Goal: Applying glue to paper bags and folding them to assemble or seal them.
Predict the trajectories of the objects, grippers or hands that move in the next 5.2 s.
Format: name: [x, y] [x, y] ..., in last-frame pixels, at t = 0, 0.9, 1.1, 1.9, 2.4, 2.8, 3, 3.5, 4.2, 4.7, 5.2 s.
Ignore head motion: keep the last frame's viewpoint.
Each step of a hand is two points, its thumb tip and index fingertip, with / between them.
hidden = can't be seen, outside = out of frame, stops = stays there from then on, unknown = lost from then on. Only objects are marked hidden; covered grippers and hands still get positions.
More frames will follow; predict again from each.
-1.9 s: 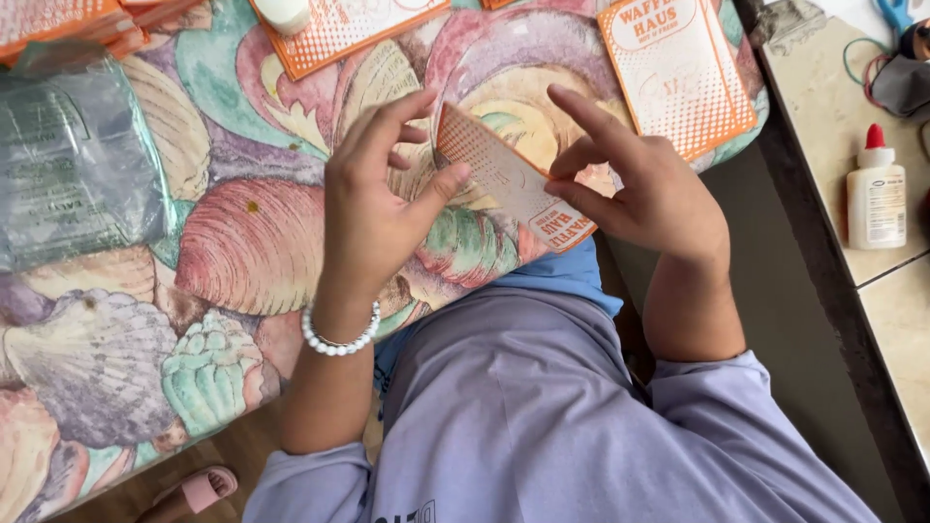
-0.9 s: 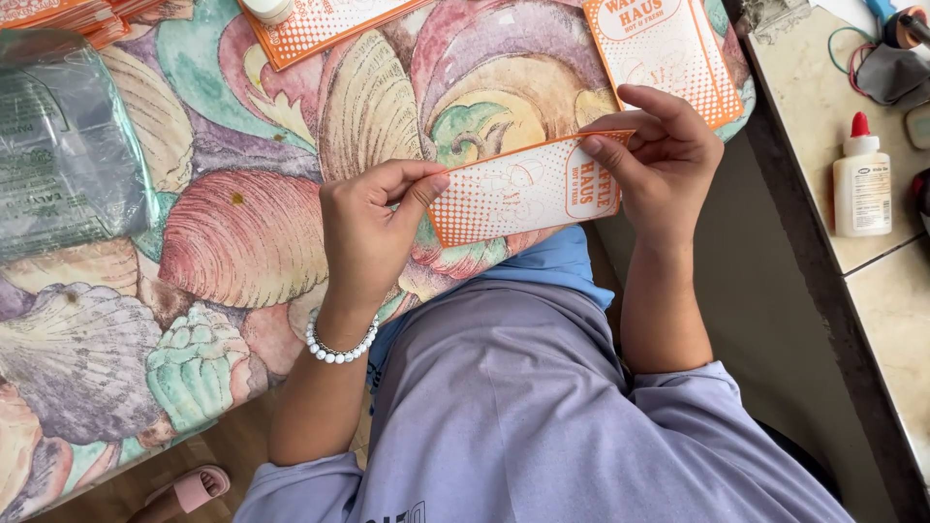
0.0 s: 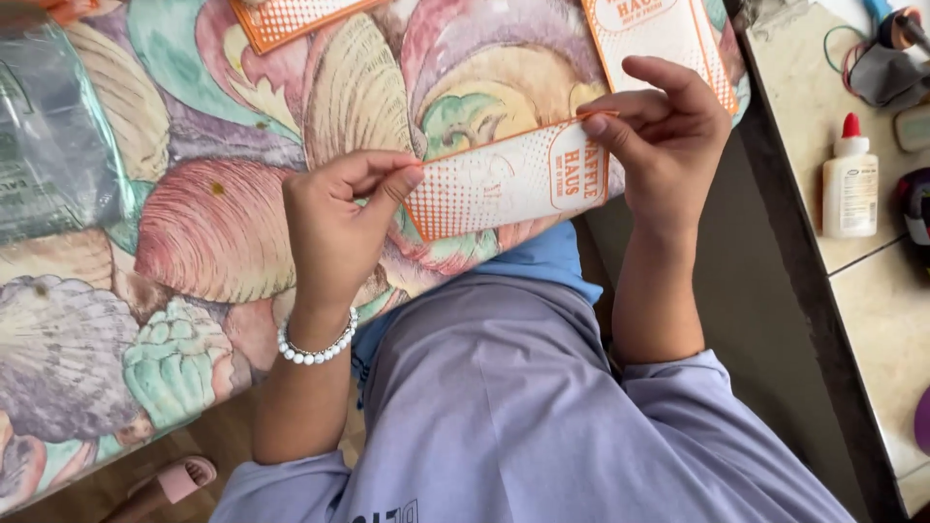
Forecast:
orange and white paper bag: [509, 180] [494, 177] [495, 179] [501, 181] [517, 164] [512, 171] [521, 169] [536, 182] [520, 211] [514, 219] [504, 223]
left hand: [419, 167]/[414, 159] [458, 237]/[440, 175] [456, 240]/[439, 177] [439, 251]/[429, 194] [466, 241]/[465, 182] [448, 229]/[384, 171] [446, 242]/[389, 166] [444, 219]/[442, 203] [426, 218]/[421, 205] [421, 221]/[413, 215] [414, 219]/[403, 218]
right hand: [587, 117]/[626, 68] [451, 212]/[434, 166] [511, 165]/[496, 110] [619, 143]/[608, 94] [561, 96]/[586, 54] [564, 112]/[585, 47] [601, 123]/[642, 51] [635, 174]/[693, 34] [580, 153]/[645, 62] [580, 160]/[649, 60] [575, 161]/[640, 61]

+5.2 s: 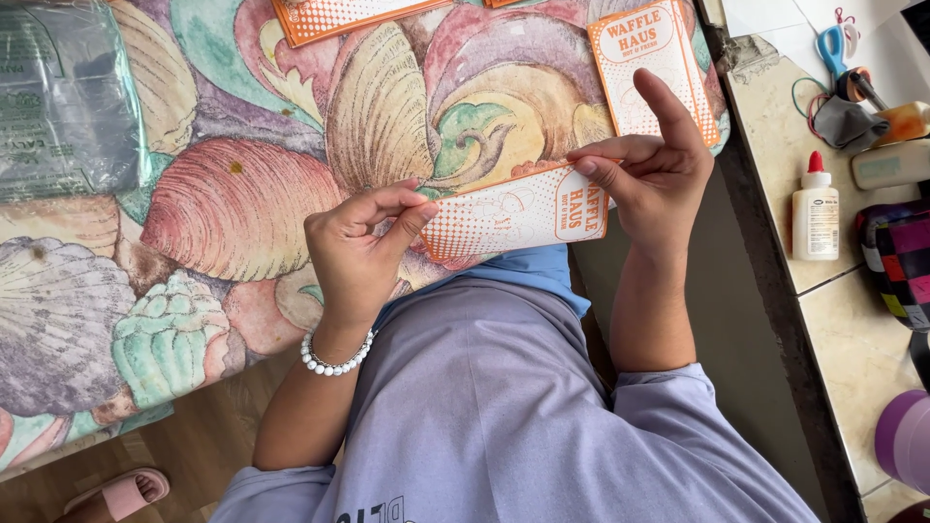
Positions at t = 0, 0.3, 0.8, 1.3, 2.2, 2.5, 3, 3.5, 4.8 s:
left hand: [430, 202]/[421, 199] [428, 203]/[418, 198] [428, 204]/[416, 198] [446, 214]/[431, 197] [432, 214]/[434, 205] [421, 207]/[419, 199] [425, 216]/[422, 212] [425, 217]/[421, 216] [408, 189]/[423, 165]
right hand: [581, 161]/[643, 75] [580, 159]/[640, 77] [577, 161]/[635, 80] [586, 149]/[644, 77] [589, 163]/[658, 81] [591, 175]/[658, 89] [595, 169]/[665, 85] [596, 169]/[658, 87] [577, 135]/[611, 84]

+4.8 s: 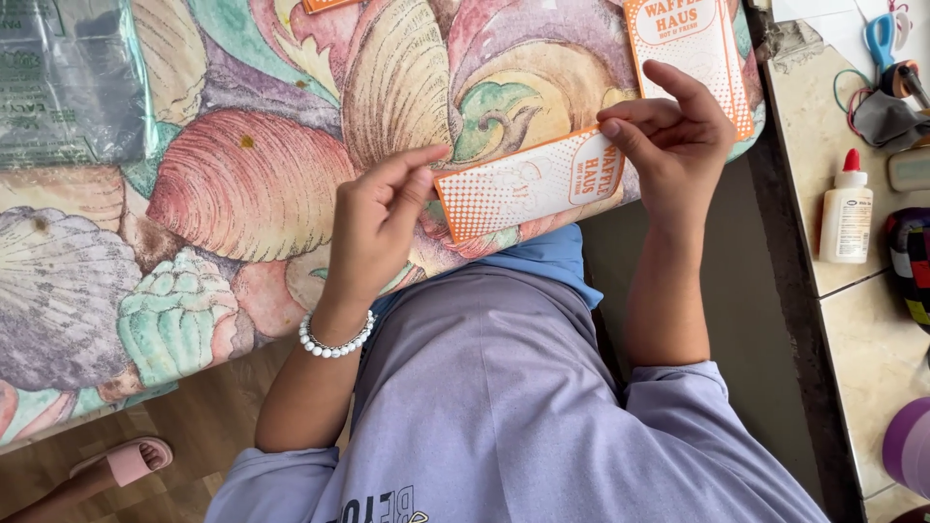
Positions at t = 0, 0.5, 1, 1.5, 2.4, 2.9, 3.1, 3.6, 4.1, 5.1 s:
orange and white paper bag: [529, 185] [521, 183] [498, 161] [477, 167] [479, 172] [480, 172] [478, 171] [480, 169] [586, 149] [698, 62]
left hand: [429, 172]/[445, 147] [435, 176]/[426, 168] [408, 179]/[401, 168] [459, 253]/[456, 234] [461, 276]/[461, 199] [442, 263]/[453, 255] [434, 253]/[438, 239] [434, 238]/[442, 231] [478, 236]/[480, 221] [693, 67]/[629, 14]
right hand: [607, 122]/[648, 67] [595, 153]/[667, 58] [696, 98]/[742, 42] [676, 125]/[662, 143] [696, 169]/[651, 214] [522, 306]/[548, 304] [520, 307]/[528, 301] [521, 309]/[522, 298] [560, 256]/[606, 155] [696, 68]/[766, 19]

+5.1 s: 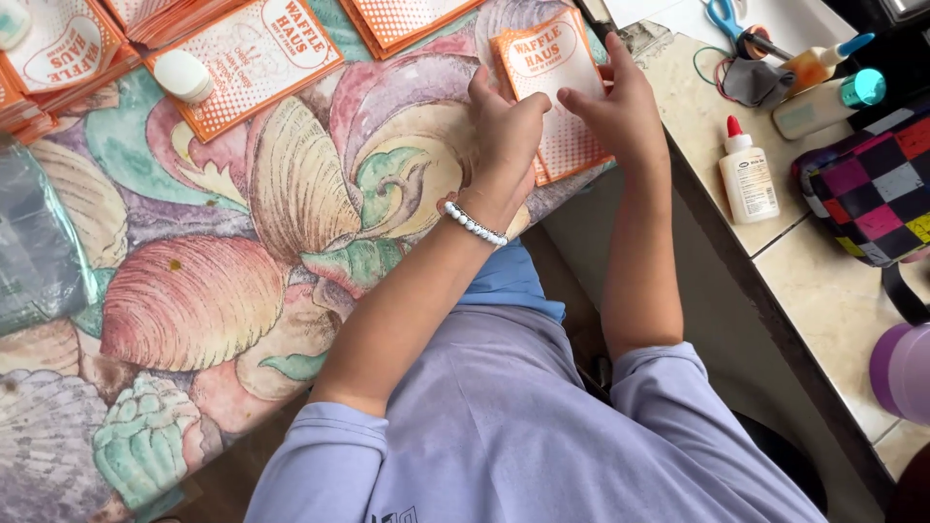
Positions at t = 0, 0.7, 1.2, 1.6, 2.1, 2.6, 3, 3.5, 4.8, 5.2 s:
orange and white paper bag: [558, 90] [551, 55] [558, 69] [505, 26] hidden hidden hidden hidden hidden hidden
stack of orange and white paper bags: [561, 99] [547, 59] [553, 67] [498, 30] [407, 17] [407, 26] stops
small white bottle: [183, 76] [183, 76] [183, 76] [183, 76] [177, 89] [184, 90] [167, 95] hidden hidden [190, 79]
orange and white paper bag: [247, 64] [247, 64] [247, 64] [247, 64] [247, 64] [266, 73] [274, 82] [302, 71] [324, 168] [346, 148]
orange and white paper bag: hidden hidden hidden hidden hidden hidden hidden hidden [200, 237] [220, 239]
orange and white paper bag: hidden hidden hidden hidden hidden hidden hidden hidden [226, 219] [263, 199]
left hand: [541, 102]/[483, 69] [524, 118]/[497, 44] [519, 119]/[509, 101] [439, 36]/[411, 17] [202, 93]/[106, 49] [211, 91]/[156, 71] [199, 89]/[149, 84] unknown
right hand: [563, 93]/[611, 35] [550, 106]/[569, 45] [550, 114]/[565, 65] [547, 12]/outside outside [308, 40]/outside [290, 35]/[298, 8] [336, 14]/[359, 12] [310, 180]/[318, 167] [335, 153]/[336, 138]

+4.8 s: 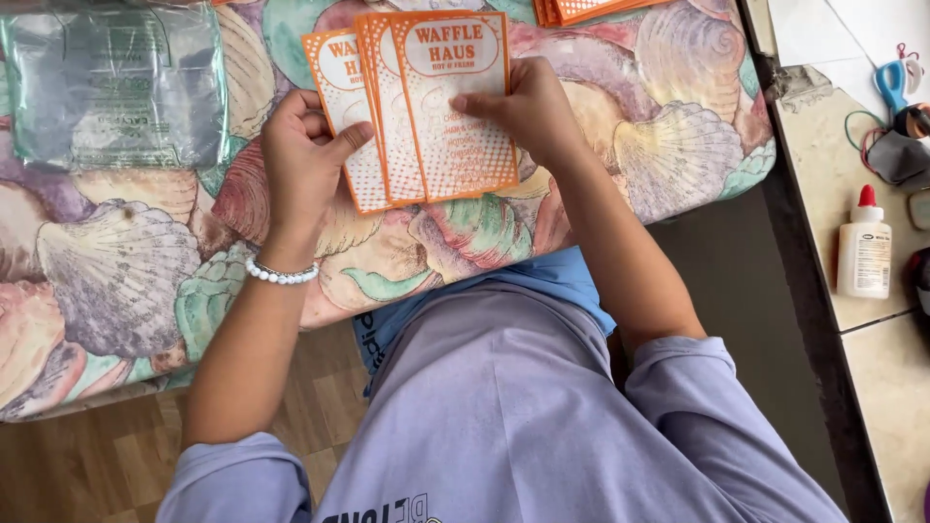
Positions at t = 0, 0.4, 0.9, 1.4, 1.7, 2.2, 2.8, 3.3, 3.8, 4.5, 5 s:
orange and white paper bag: [458, 105] [478, 92] [481, 85] [553, 63] [551, 72] [564, 72] [629, 78] [682, 87] [671, 96] [671, 93] [665, 109]
orange and white paper bag: [346, 123] [359, 133] [347, 130] [334, 138] stops
orange and white paper bag: [375, 113] [404, 111] [400, 109] [432, 98] [432, 118] [423, 117] [420, 126] stops
orange and white paper bag: hidden hidden hidden hidden hidden [467, 93] [507, 107] [508, 99] stops
orange and white paper bag: hidden hidden [502, 91] [502, 91] [502, 91] [502, 91] [502, 91] [592, 88] [595, 80] [586, 67] [586, 67]
left hand: [374, 125]/[342, 109] [383, 151]/[338, 78] [395, 193]/[411, 139] [439, 188]/[457, 138] [422, 205]/[451, 159] [434, 208]/[451, 161] [509, 193]/[535, 155] [578, 196]/[609, 157] [585, 178]/[608, 142] [582, 170]/[621, 127] [577, 180]/[619, 149]
right hand: [454, 106]/[462, 98] [475, 92]/[480, 78] [488, 79]/[496, 86] [565, 57]/[580, 73] [560, 66]/[586, 80] [571, 63]/[575, 68] [632, 73]/[640, 81] [681, 92]/[695, 53] [684, 153]/[730, 145] [591, 194]/[606, 158] [648, 194]/[652, 156]

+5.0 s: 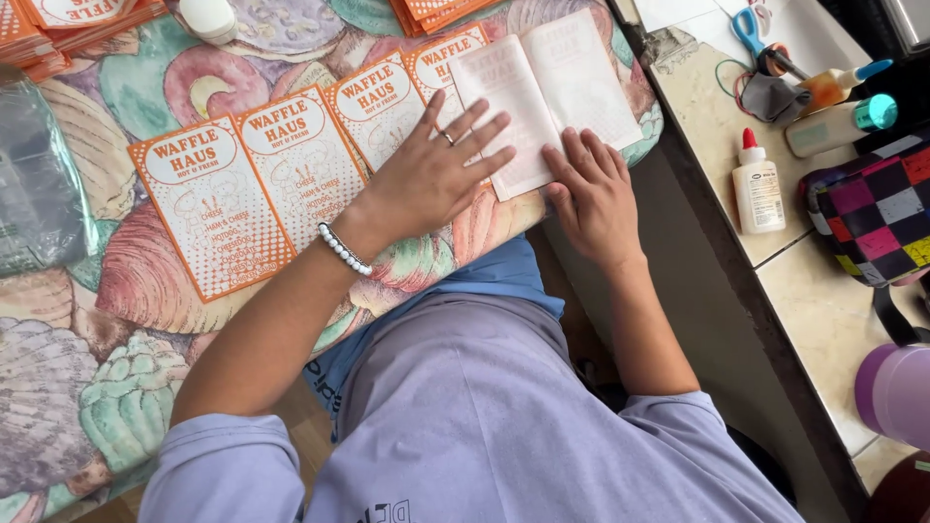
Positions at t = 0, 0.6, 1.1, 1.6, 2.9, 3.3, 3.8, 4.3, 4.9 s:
orange and white paper bag: [545, 102] [550, 121] stops
white glue bottle with red tip: [757, 189] [757, 189] [753, 183] hidden [618, 167] [605, 174] [627, 160] [641, 162] [636, 169]
left hand: [482, 187]/[513, 149] [490, 207]/[501, 179] [488, 205]/[506, 176] [488, 204]/[510, 171] [486, 216]/[497, 201] [489, 216]/[497, 203] stops
right hand: [551, 186]/[548, 147] [672, 187]/[686, 144] [727, 199]/[766, 174] unknown

